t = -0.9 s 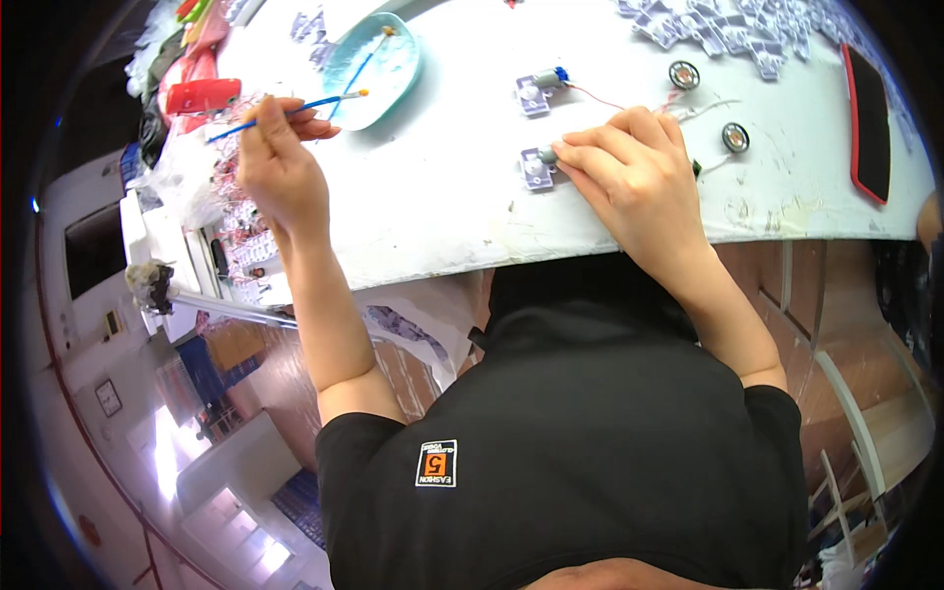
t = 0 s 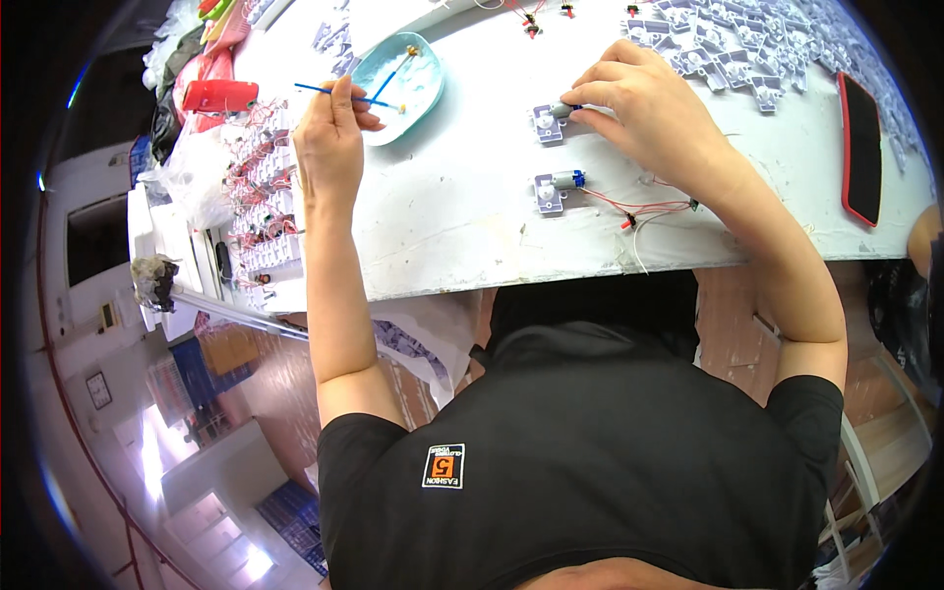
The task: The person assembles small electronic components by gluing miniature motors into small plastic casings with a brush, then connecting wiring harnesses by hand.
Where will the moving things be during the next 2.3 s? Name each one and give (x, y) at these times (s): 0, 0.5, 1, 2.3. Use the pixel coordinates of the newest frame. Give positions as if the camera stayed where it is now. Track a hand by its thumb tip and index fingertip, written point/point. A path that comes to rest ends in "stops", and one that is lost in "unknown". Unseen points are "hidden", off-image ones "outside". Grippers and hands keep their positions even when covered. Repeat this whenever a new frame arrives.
blue-handled glue brush: (351, 97) (367, 119) (494, 144) (534, 139)
left hand: (345, 81)/(359, 95) (328, 109)/(367, 109) (510, 136)/(512, 130) (549, 138)/(544, 133)
right hand: (581, 112)/(572, 96) (576, 116)/(567, 100) (576, 121)/(573, 113) (577, 124)/(574, 117)

